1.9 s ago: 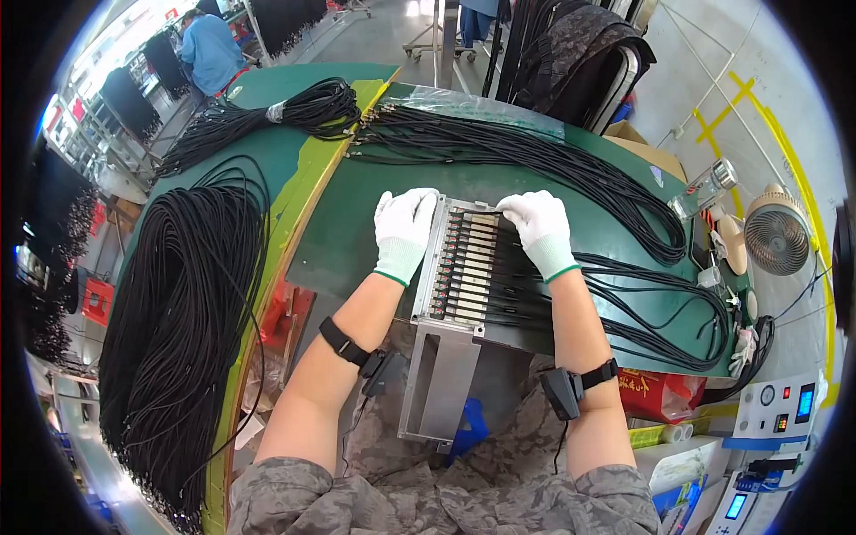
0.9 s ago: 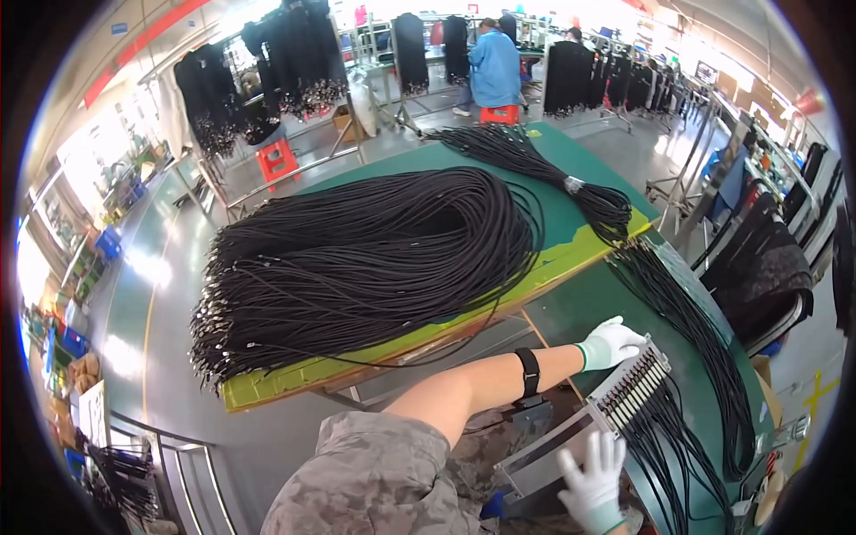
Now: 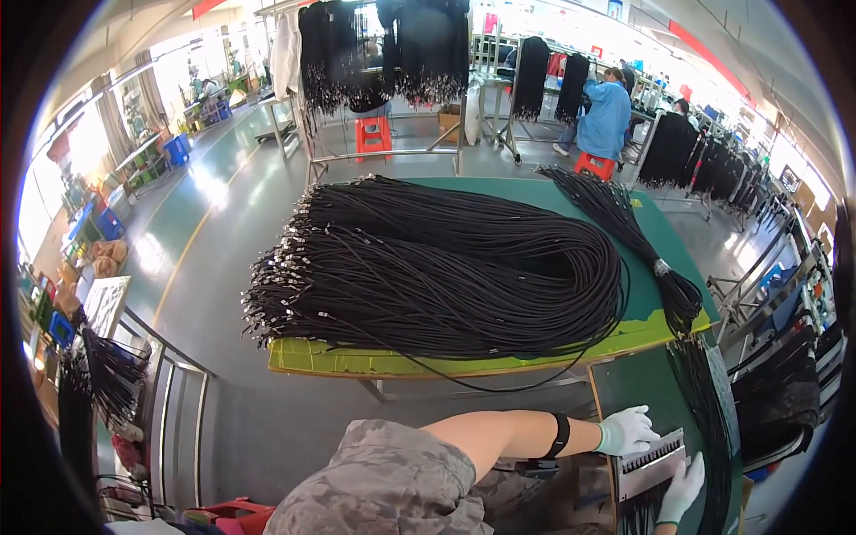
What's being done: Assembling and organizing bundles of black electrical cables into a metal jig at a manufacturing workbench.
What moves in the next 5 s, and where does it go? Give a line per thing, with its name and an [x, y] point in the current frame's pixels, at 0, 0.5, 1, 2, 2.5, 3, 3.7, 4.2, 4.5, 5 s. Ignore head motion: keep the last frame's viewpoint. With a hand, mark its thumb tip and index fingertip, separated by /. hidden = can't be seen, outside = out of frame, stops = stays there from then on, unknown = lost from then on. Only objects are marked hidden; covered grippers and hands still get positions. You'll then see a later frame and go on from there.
metal cable jig with hinged lid: hidden hidden hidden hidden hidden hidden hidden outside [623, 498] [615, 493]
left hand: [643, 448]/[654, 440] [641, 442]/[656, 427] [624, 460]/[637, 436] [602, 474]/[634, 434] [601, 470]/[631, 435] [599, 439]/[626, 416] [575, 533]/[600, 529] [588, 534]/[612, 520] [602, 489]/[611, 484] [596, 478]/[612, 470]
right hand: [684, 468]/[701, 455] [672, 424]/[693, 414] [660, 427]/[683, 419] [657, 430]/[682, 421] [670, 429]/[691, 416] unknown

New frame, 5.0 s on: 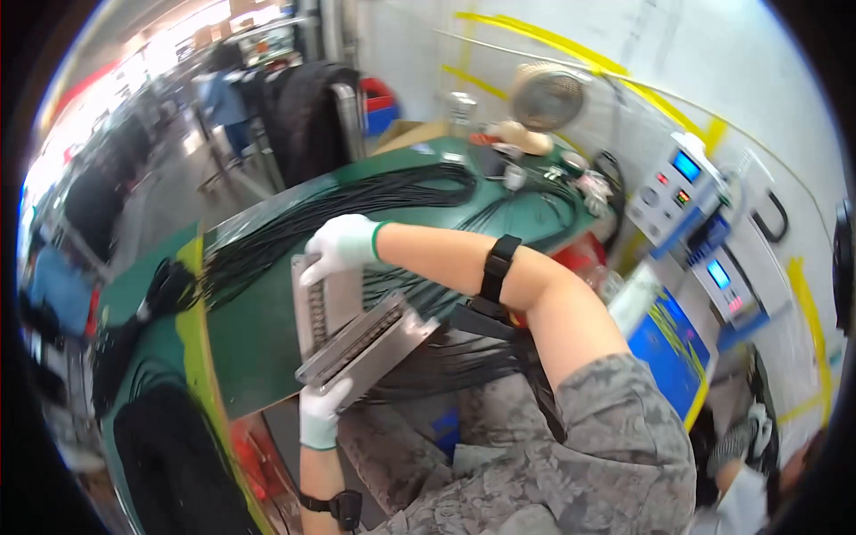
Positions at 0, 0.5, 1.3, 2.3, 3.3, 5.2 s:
metal cable jig with hinged lid: [328, 297] [731, 107] hidden [670, 359] [673, 356] [693, 334]
metal cable jig with hinged lid: [366, 348] [350, 294] [334, 299] [333, 291] [338, 290] [351, 288]
bundle of black cables: [495, 221] [605, 117] [797, 341] [623, 411] [639, 400] [669, 373]
bundle of black cables: [461, 364] [431, 335] [423, 339] [422, 344] [434, 342] [437, 340]
left hand: [349, 381]/[340, 359] [323, 320]/[320, 298] [304, 311]/[305, 305] [300, 304]/[305, 297] stops
right hand: [306, 289]/[326, 265] [759, 75]/[743, 70] [798, 384]/[781, 363] [694, 365]/[693, 373] [700, 367]/[695, 381] [693, 402]/[703, 388]

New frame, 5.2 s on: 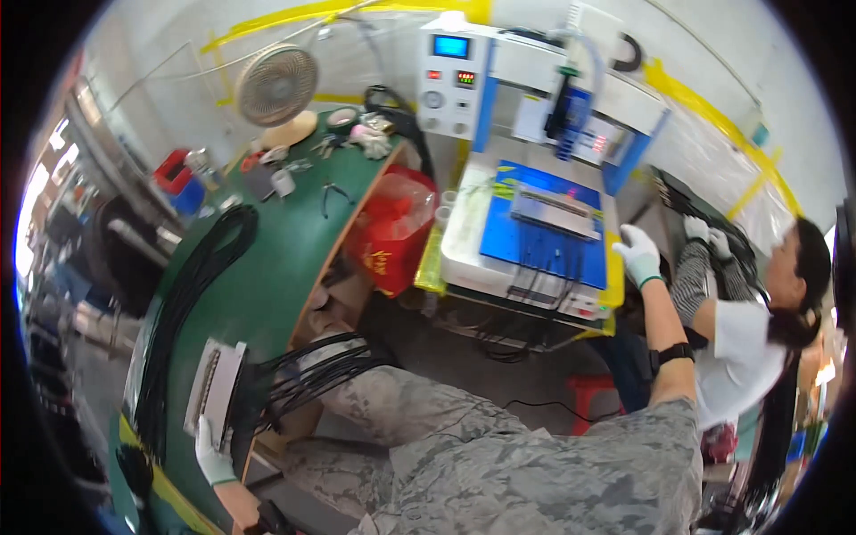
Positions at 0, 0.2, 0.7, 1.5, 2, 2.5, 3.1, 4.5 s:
metal cable jig with hinged lid: [215, 391] [213, 402] [220, 405] [226, 399] [217, 398] [207, 443] [224, 428] [217, 441]
bundle of black cables: [314, 372] [299, 390] [306, 402] [314, 373] [295, 366] [295, 371] [281, 391] [199, 414]
small cutting pliers: [333, 197] [333, 197] [312, 185] [272, 176] hidden hidden hidden hidden
left hand: [195, 431]/[200, 422] [198, 430]/[202, 422] [207, 432]/[209, 422] [247, 431]/[214, 445] [243, 429]/[205, 439] [223, 530]/[208, 524] [260, 466]/[218, 453] [134, 488]/[139, 477]
right hand: [599, 256]/[601, 235] [450, 209]/[448, 198] [326, 188]/[332, 185] [242, 341]/[257, 342] [219, 332]/[232, 332] [325, 340]/[336, 334] [272, 420]/[273, 423] [236, 304]/[220, 307]

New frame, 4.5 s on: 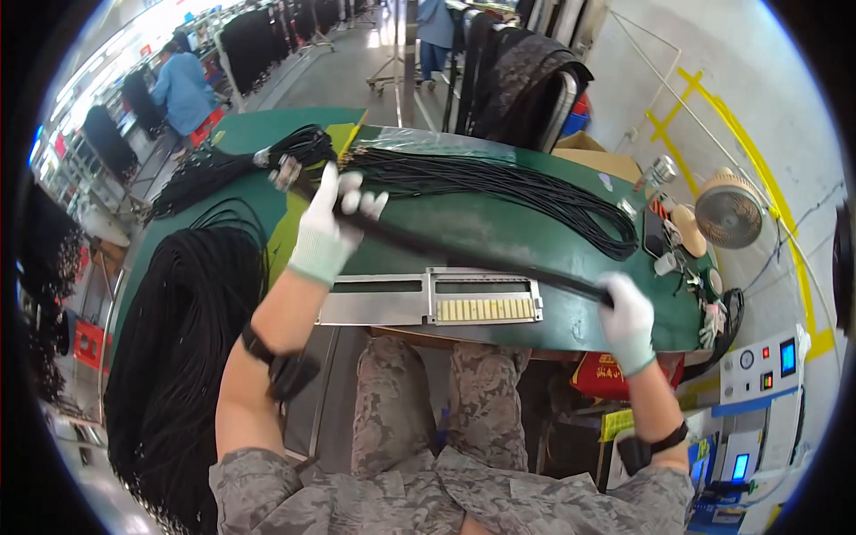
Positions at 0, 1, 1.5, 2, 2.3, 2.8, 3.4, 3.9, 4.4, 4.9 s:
metal cable jig with hinged lid: [455, 298] [424, 284] [420, 285] [418, 284] [419, 282] [419, 280] [423, 288] stops
left hand: [326, 167]/[351, 179] [304, 325]/[261, 282] [250, 314]/[208, 267] [257, 363]/[213, 326] [252, 396]/[212, 366] [241, 386]/[201, 354] [205, 256]/[198, 261] [178, 275]/[184, 271] [187, 266]/[197, 269] [206, 263]/[200, 264]
right hand: [605, 296]/[601, 282] [474, 267]/[461, 240] [467, 266]/[456, 237] [466, 263]/[456, 234] [466, 262]/[457, 234] [472, 264]/[459, 237] [467, 273]/[462, 241] [469, 271]/[462, 241] stops

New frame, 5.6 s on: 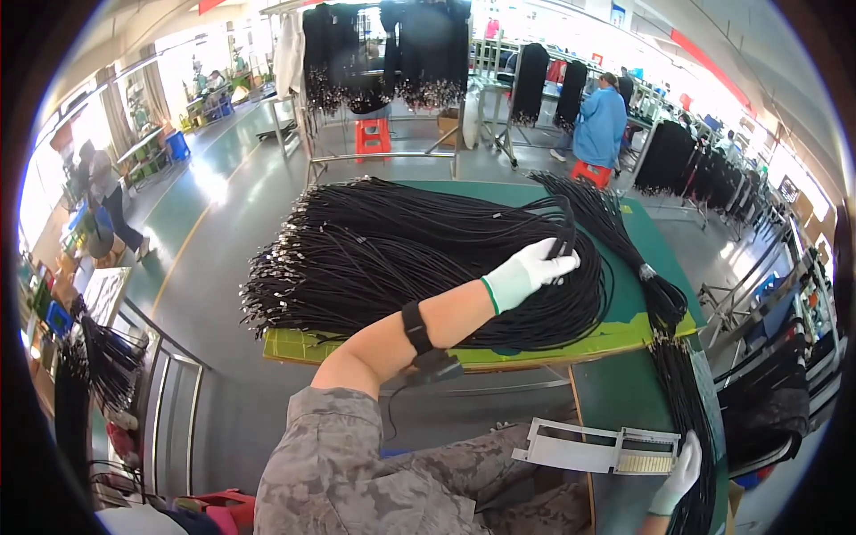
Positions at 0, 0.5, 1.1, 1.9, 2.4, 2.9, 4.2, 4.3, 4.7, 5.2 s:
bundle of black cables: [562, 227] [564, 319] [547, 283] [479, 265] [442, 226] [576, 320] outside outside outside outside
left hand: [576, 261]/[577, 263] [540, 340]/[547, 322] [422, 252]/[439, 248] [349, 171]/[351, 167] [305, 192]/[322, 186] [454, 193]/[491, 194] [633, 467]/[636, 480] [636, 466]/[639, 479] [628, 487]/[628, 497] [634, 482]/[652, 485]
right hand: [681, 443]/[680, 432] [609, 278]/[594, 290] [732, 322]/[704, 322] [685, 354]/[677, 365] [676, 294]/[666, 294] [721, 469]/[718, 465] [623, 512]/[668, 499] outside/[653, 528] outside [624, 506]/[638, 496]

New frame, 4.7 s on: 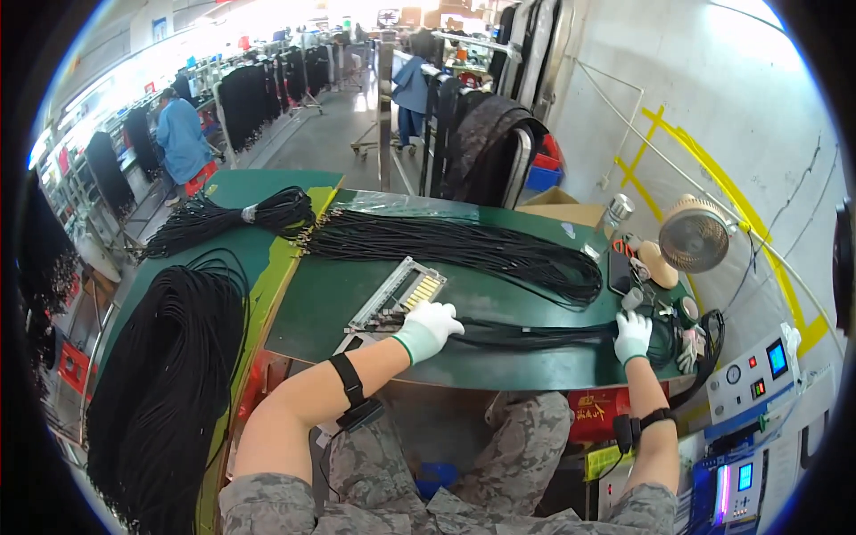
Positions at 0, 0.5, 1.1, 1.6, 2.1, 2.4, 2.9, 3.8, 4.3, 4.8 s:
metal cable jig with hinged lid: [399, 297] [399, 297] [399, 323] [386, 323] [396, 320] [410, 313] [409, 323] [414, 335] [360, 327] [356, 318]
bundle of black cables: [542, 336] [561, 336] [547, 334] [555, 332] [540, 334] [536, 333] [537, 334] [554, 332] [565, 333] [562, 332]
left hand: [444, 330]/[457, 332] [434, 327]/[449, 310] [372, 372]/[367, 342] [366, 361]/[355, 322] [372, 361]/[394, 330] [374, 355]/[392, 318] [376, 368]/[369, 333] [396, 363]/[393, 344] [355, 343]/[351, 350] [349, 339]/[343, 343]
right hand: [617, 339]/[620, 320] [467, 337]/[461, 321] [466, 331]/[458, 319] [460, 335]/[458, 322] [468, 344]/[467, 328] [461, 336]/[461, 304] [449, 343]/[447, 323] [445, 339]/[446, 333] [398, 354]/[398, 347] [400, 351]/[403, 346]

